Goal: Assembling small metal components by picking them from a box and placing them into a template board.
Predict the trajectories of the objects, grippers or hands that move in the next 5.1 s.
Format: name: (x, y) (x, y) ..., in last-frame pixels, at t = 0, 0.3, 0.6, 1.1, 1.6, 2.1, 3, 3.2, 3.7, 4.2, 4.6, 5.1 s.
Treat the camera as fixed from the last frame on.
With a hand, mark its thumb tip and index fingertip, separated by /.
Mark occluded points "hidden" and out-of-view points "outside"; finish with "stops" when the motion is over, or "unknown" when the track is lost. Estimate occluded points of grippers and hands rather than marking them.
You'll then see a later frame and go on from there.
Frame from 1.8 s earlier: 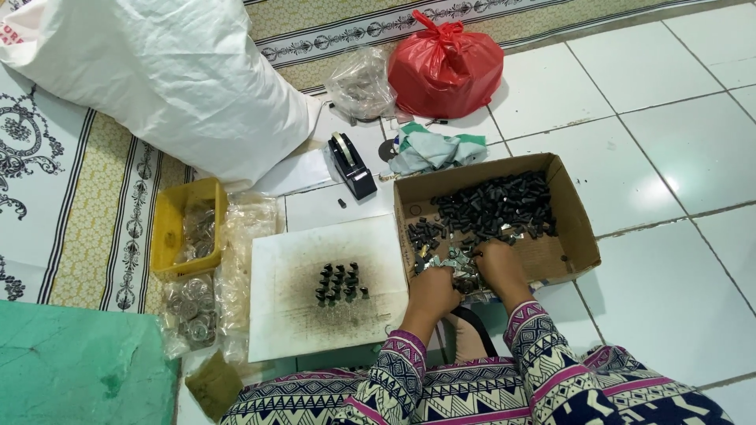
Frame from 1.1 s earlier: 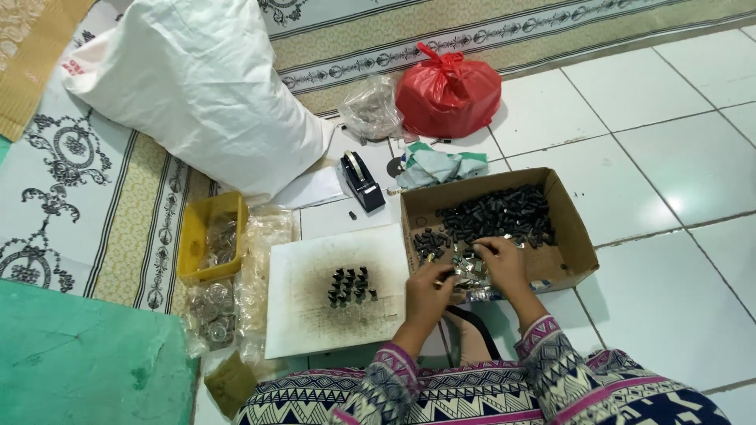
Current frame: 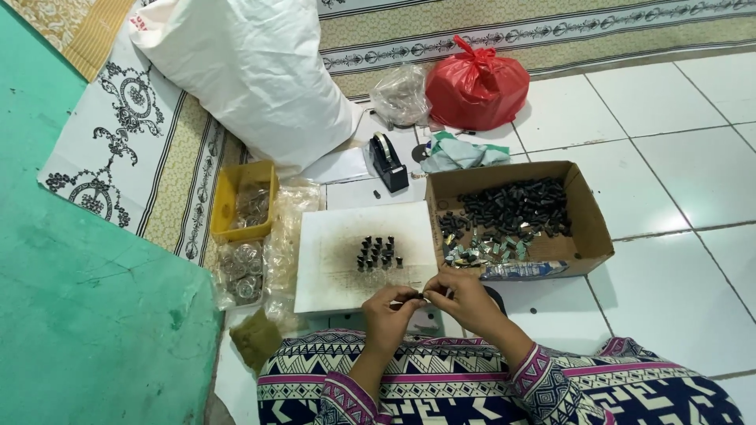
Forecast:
small black component: (416, 297) (420, 301) (421, 302) (421, 296) (424, 296) (423, 293) (419, 289) (408, 275) (402, 262) stops
left hand: (422, 303)/(416, 293) (427, 306)/(422, 298) (426, 308)/(422, 300) (425, 304)/(420, 295) (421, 300)/(421, 292) (422, 294)/(421, 288) (418, 290)/(415, 285) (401, 276)/(401, 272) (390, 266)/(395, 257) (388, 270)/(393, 254) (391, 273)/(396, 256) (444, 278)/(454, 267)
right hand: (427, 297)/(426, 298) (431, 300)/(431, 300) (430, 298)/(430, 298) (429, 293)/(430, 295) (430, 296)/(431, 298) (427, 295)/(429, 292) (423, 291)/(424, 287) (409, 284)/(410, 274) (407, 269)/(405, 259) (407, 261)/(405, 256) (411, 264)/(406, 257) (499, 241)/(497, 234)

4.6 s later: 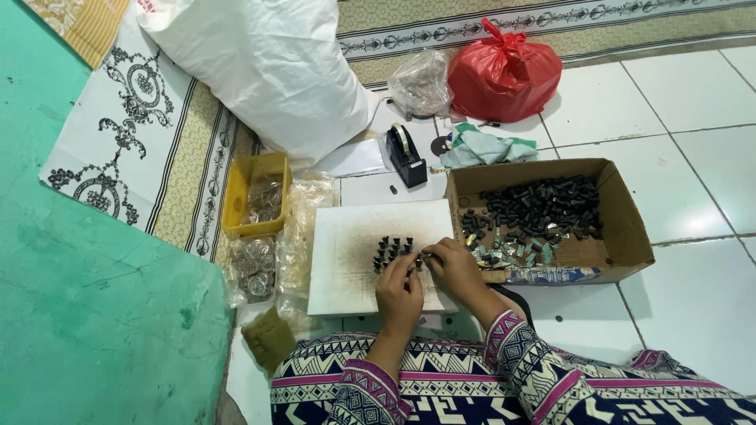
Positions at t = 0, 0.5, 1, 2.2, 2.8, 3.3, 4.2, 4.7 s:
small black component: hidden hidden hidden (509, 246) (450, 293) (443, 305) (443, 290) (428, 268)
left hand: (410, 271)/(416, 254) (465, 278)/(476, 267) (491, 257)/(496, 253) (518, 246)/(515, 242) (460, 301)/(458, 291) (449, 315)/(446, 303) (447, 301)/(444, 288) (429, 281)/(427, 264)
right hand: (430, 262)/(425, 255) (520, 240)/(518, 232) (529, 264)/(526, 257) (517, 253)/(514, 246) (468, 292)/(464, 292) (458, 304)/(453, 301) (449, 298)/(447, 287) (437, 276)/(432, 267)

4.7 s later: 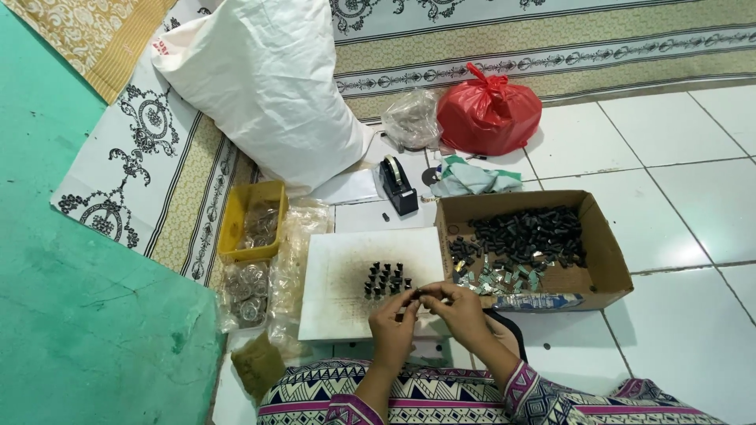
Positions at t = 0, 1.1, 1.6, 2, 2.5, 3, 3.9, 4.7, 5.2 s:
small black component: (417, 294) (417, 278) (409, 286) stops
small black component: hidden hidden hidden hidden hidden hidden (457, 304) (443, 325) (445, 330)
left hand: (417, 306)/(415, 289) (418, 301)/(413, 275) (468, 295)/(475, 279) (486, 278)/(491, 267) (491, 281)/(487, 272) (492, 278)/(490, 270) (453, 311)/(454, 301) (441, 333)/(442, 324) (443, 337)/(445, 328)
right hand: (425, 301)/(421, 292) (421, 280)/(417, 269) (479, 265)/(480, 253) (520, 280)/(517, 273) (515, 268)/(515, 256) (511, 267)/(509, 257) (463, 309)/(458, 299) (453, 322)/(450, 320) (453, 331)/(452, 328)

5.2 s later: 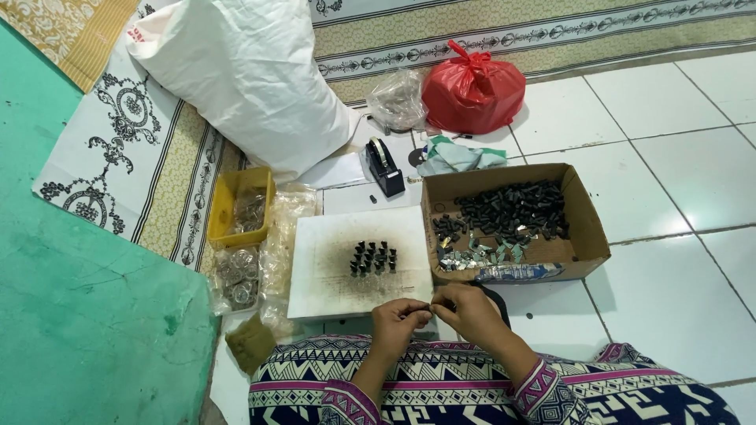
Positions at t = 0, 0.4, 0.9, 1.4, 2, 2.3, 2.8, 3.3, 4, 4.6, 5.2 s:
small black component: (426, 308) (429, 314) (435, 317) (433, 324) (413, 271) (404, 251) (399, 247) (396, 240) stops
left hand: (426, 316)/(428, 307) (429, 322)/(431, 312) (434, 323)/(435, 315) (433, 333)/(436, 324) (409, 284)/(408, 266) (389, 255)/(393, 233) (388, 254)/(394, 232) (414, 251)/(425, 235) (481, 262)/(483, 250) (489, 261)/(489, 236) (457, 281)/(461, 273)
right hand: (435, 309)/(435, 306) (436, 316)/(434, 311) (440, 319)/(440, 319) (439, 328)/(442, 327) (424, 272)/(419, 269) (407, 253)/(406, 245) (403, 253)/(398, 243) (434, 240)/(431, 227) (526, 237)/(526, 231) (512, 243)/(517, 225) (469, 288)/(457, 254)

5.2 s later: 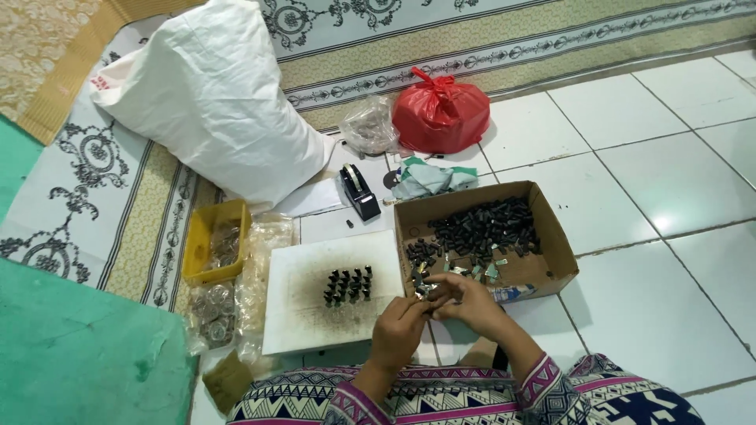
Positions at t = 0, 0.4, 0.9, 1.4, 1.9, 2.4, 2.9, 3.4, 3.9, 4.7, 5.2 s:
small black component: (425, 303) (403, 332) (403, 331) (403, 332) (406, 337) (409, 338) (389, 292) (378, 262) (386, 254) (374, 256) (374, 256)
left hand: (426, 311)/(429, 303) (399, 342)/(397, 337) (403, 342)/(403, 335) (402, 342)/(401, 334) (406, 347)/(407, 339) (406, 350)/(408, 342) (385, 302)/(384, 290) (359, 271)/(364, 236) (368, 266)/(376, 240) (467, 262)/(470, 246) (462, 285)/(461, 261)
right hand: (441, 315)/(427, 282) (413, 332)/(411, 332) (413, 329)/(409, 328) (411, 333)/(408, 330) (413, 340)/(411, 334) (414, 340)/(412, 340) (397, 299)/(392, 290) (381, 264)/(376, 256) (384, 264)/(375, 246) (487, 252)/(484, 235) (479, 262)/(474, 244)

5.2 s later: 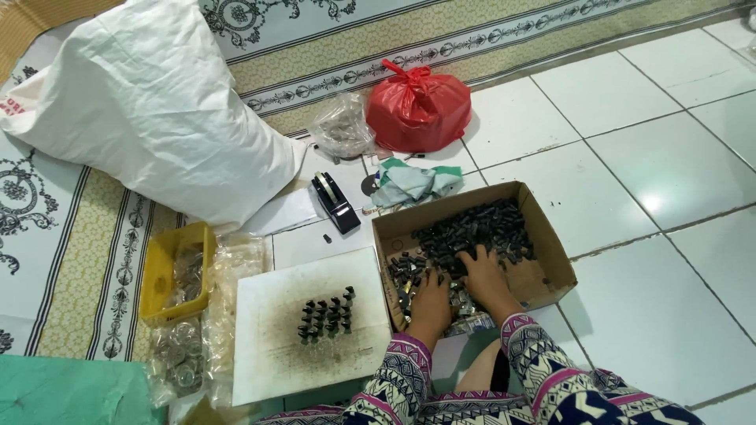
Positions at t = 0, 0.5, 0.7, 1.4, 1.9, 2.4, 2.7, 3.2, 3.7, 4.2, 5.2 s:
small black component: hidden hidden hidden hidden (427, 305) (373, 370) (371, 378) (380, 370) (378, 368) (383, 375) (368, 355)
small shiny metal clip: hidden hidden hidden hidden (438, 294) (382, 364) (376, 372) (385, 371) hidden hidden hidden
left hand: (448, 308)/(446, 280) (442, 314)/(440, 294) (441, 321)/(438, 302) (449, 312)/(438, 294) (433, 310)/(426, 294) (378, 377)/(372, 360) (375, 385)/(369, 370) (381, 379)/(382, 365) (380, 377)/(382, 363) (387, 382)/(388, 373) (374, 360)/(374, 350)
right hand: (466, 277)/(460, 257) (468, 294)/(459, 281) (463, 296)/(457, 274) (458, 301)/(453, 275) (436, 303)/(438, 276) (386, 365)/(382, 359) (381, 378)/(378, 372) (388, 369)/(384, 365) (386, 373)/(384, 365) (391, 381)/(387, 377) (378, 360)/(374, 351)

